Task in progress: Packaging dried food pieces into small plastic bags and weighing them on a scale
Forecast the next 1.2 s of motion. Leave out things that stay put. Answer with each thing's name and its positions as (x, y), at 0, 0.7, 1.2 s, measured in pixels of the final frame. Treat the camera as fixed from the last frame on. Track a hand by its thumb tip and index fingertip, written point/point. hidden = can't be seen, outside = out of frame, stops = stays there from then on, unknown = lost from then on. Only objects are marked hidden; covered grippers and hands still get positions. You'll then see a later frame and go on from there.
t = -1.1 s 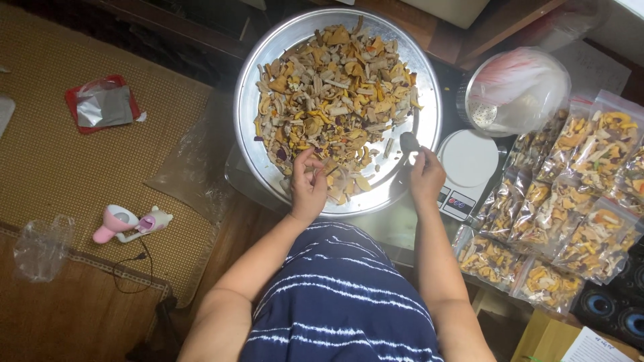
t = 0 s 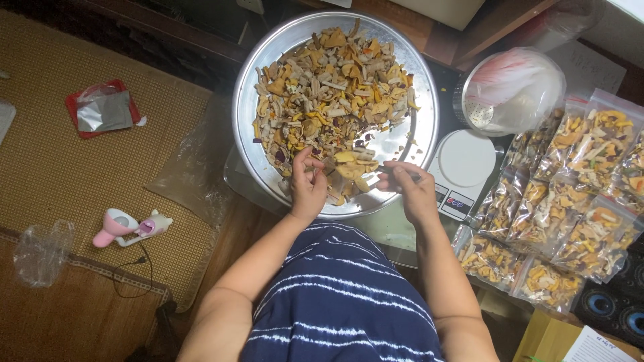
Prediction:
metal spoon: (370, 166) (349, 178) (353, 185)
right hand: (396, 167)/(386, 163) (365, 196)/(356, 188) (373, 203)/(364, 192)

